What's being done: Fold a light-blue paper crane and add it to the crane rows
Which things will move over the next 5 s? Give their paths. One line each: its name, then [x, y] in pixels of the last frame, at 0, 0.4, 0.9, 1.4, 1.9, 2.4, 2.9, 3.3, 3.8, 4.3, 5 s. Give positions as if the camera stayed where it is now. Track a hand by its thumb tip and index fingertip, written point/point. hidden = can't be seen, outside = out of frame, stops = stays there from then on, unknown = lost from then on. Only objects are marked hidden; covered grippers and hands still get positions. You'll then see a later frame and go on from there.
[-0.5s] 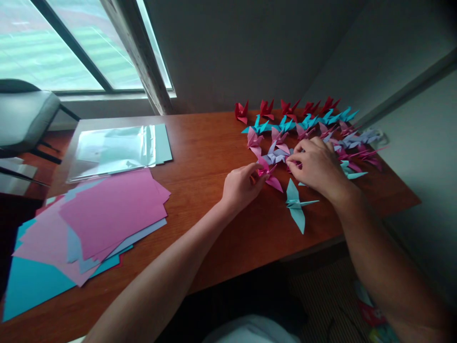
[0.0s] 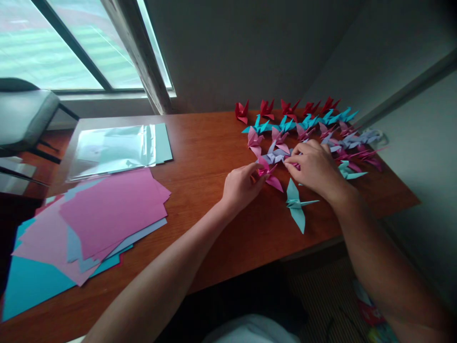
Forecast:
left hand: [268, 175]/[265, 172] [265, 172]/[263, 171] [252, 169]/[254, 164] [253, 166]/[255, 163] [253, 166]/[255, 163] [255, 166]/[255, 162] [254, 164]/[254, 163] [254, 162]/[254, 162] [254, 160]/[254, 161] [255, 160]/[253, 161] [250, 163]/[254, 160]
right hand: [290, 162]/[288, 167] [289, 157]/[288, 160] [296, 151]/[294, 155] [305, 153]/[302, 156] [295, 158]/[298, 147] [319, 160]/[311, 155] [314, 157]/[303, 156] [314, 156]/[303, 156] [313, 155]/[303, 155] [312, 154]/[301, 154] [316, 155]/[306, 150]

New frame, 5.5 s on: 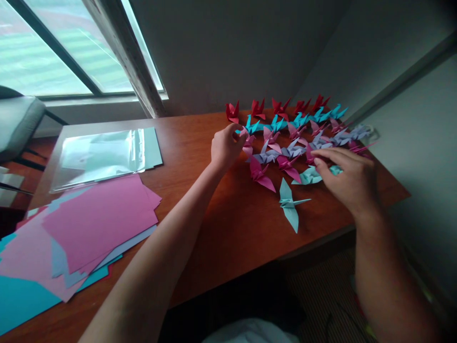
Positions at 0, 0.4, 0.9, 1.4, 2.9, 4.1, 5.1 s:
left hand: [245, 135]/[243, 131] [245, 136]/[248, 138] [247, 137]/[248, 139] [235, 130]/[234, 139] [262, 173]/[258, 169] [256, 171]/[257, 173] [251, 164]/[251, 167]
right hand: [319, 160]/[307, 154] [330, 167]/[321, 161] [331, 167]/[322, 162] [331, 172]/[323, 167] [308, 206]/[303, 203] [311, 206]/[304, 202] [307, 210]/[306, 208]

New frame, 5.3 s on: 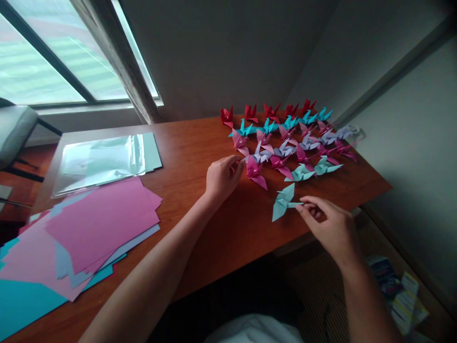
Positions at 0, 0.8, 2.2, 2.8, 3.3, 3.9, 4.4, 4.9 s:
light-blue paper crane: [283, 202] [279, 195] [275, 185] stops
right hand: [298, 206]/[300, 202] [291, 202]/[292, 207] [287, 191]/[286, 196] [284, 190]/[284, 194] [277, 197]/[281, 203] [275, 194]/[281, 200] [275, 193]/[281, 200] [282, 197]/[286, 201]

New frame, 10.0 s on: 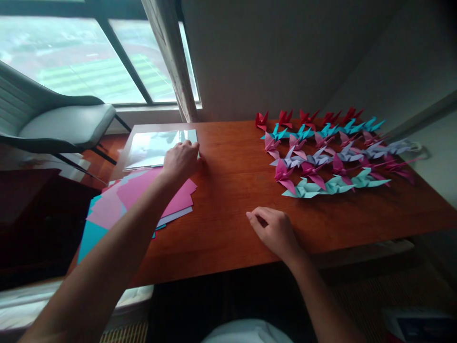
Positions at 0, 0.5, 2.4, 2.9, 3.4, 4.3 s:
light-blue paper sheet: [179, 144] [182, 143] hidden [182, 136] [238, 207] [228, 230]
left hand: [202, 159]/[199, 152] [198, 151]/[190, 160] unknown

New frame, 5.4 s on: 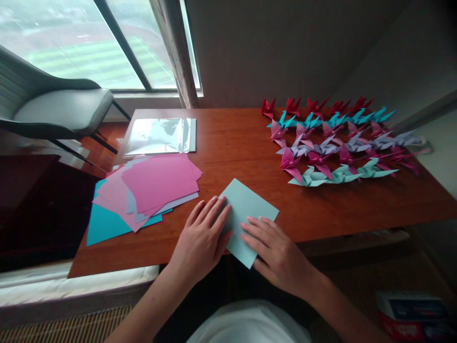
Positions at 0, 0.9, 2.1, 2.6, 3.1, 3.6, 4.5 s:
light-blue paper sheet: [243, 219] [241, 212] [245, 206] [245, 207] [251, 210] stops
left hand: [228, 232]/[232, 209] [217, 221]/[220, 206] [273, 261]/[267, 222] [273, 253]/[268, 216] unknown
right hand: [255, 253]/[240, 241] [272, 217]/[266, 211] [261, 201]/[257, 198] [261, 199]/[256, 198] [276, 209]/[278, 197] [273, 208]/[276, 204] [274, 204]/[277, 205]

